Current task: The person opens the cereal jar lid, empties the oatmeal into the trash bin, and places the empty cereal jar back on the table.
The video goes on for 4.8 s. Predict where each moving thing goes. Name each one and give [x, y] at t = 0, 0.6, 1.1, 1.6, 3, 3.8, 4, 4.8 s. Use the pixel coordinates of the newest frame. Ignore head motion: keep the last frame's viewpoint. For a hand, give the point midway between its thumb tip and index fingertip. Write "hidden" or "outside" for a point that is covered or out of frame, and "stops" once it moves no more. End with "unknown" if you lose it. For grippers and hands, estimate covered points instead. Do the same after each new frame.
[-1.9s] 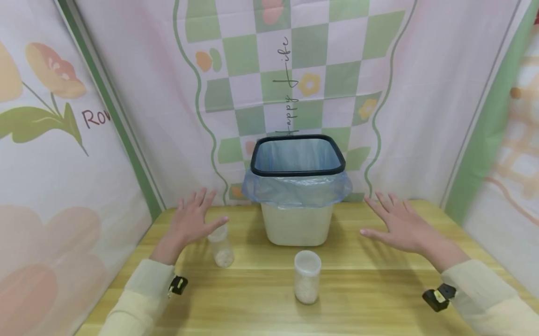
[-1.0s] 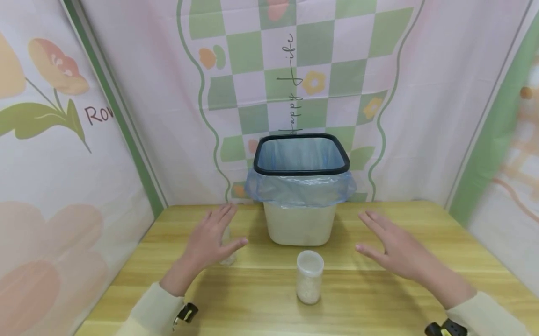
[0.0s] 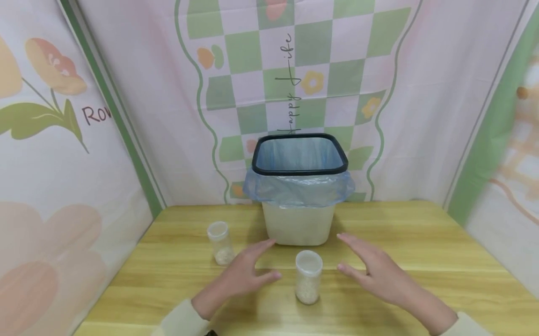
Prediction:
left hand: [289, 256] [305, 271] [318, 276] [323, 280] [323, 283] [317, 285] [315, 285] [314, 279]
right hand: [350, 250] [336, 259] [331, 258] [325, 261] [322, 260] stops

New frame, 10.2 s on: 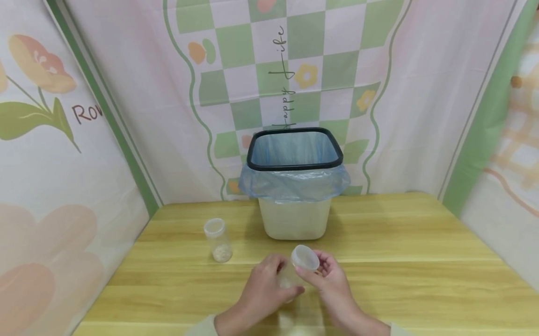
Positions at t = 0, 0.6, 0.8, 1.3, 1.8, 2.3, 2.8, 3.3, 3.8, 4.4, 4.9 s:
round translucent jar lid: [305, 259] [304, 259] [303, 258] [305, 257] [305, 261] [306, 258] [304, 255] [306, 258] [306, 253] [319, 240] [332, 230]
right hand: [315, 259] [314, 260] [315, 259] [314, 258] [313, 261] [316, 259] [316, 257] [315, 259] [317, 253] [331, 239] [342, 231]

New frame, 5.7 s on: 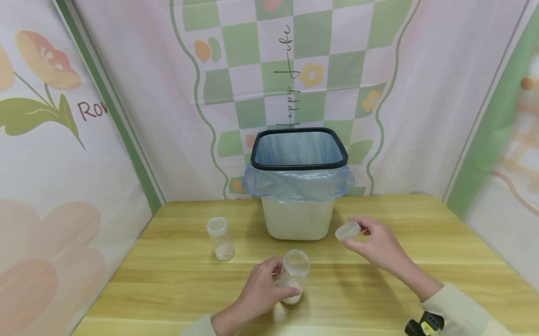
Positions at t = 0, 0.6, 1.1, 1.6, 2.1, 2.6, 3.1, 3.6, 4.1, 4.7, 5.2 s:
round translucent jar lid: [348, 231] [355, 240] [356, 246] [353, 249] [349, 248] [350, 249] [351, 250] [352, 250] hidden hidden [355, 252]
left hand: [307, 279] [305, 280] [305, 282] [304, 282] [304, 282] [303, 282] [303, 281] [304, 272] [305, 271] [301, 266] [299, 264]
right hand: [356, 230] [366, 243] [370, 256] [368, 255] [365, 253] [365, 254] [364, 254] [363, 252] [348, 259] [338, 259] [321, 261]

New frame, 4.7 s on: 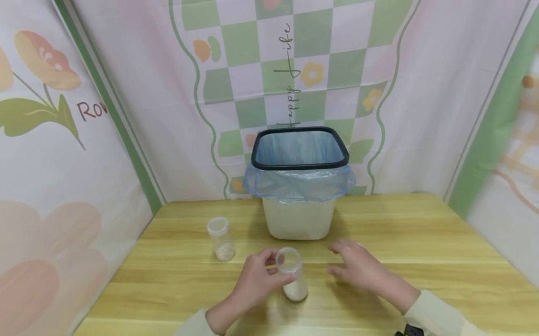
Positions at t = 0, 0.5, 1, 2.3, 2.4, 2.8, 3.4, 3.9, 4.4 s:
clear plastic cereal jar: [291, 274] [294, 272] [298, 273] [306, 271] [307, 271] [311, 267] [314, 266] [323, 257] [338, 238]
left hand: [302, 266] [300, 264] [301, 268] [296, 251] [292, 244] [280, 211] [279, 163] [282, 157] [282, 159]
right hand: [339, 259] [322, 261] [313, 273] [315, 275] [315, 274] [322, 273] [325, 273] [332, 263] [346, 244]

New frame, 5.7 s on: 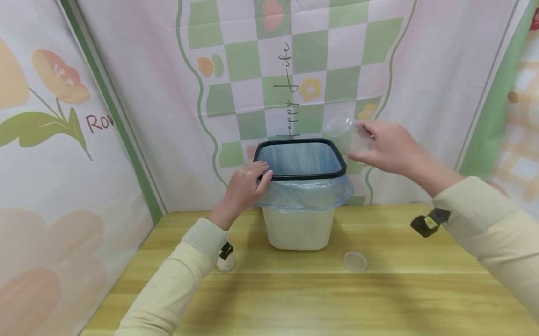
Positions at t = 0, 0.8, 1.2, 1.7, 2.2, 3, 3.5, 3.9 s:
clear plastic cereal jar: [349, 136] [333, 136] [326, 142] [323, 145] [324, 146] [319, 142] [314, 140] [309, 139]
right hand: [363, 143] [351, 133] [343, 134] [338, 137] [334, 140] [324, 143] [316, 143] [313, 145]

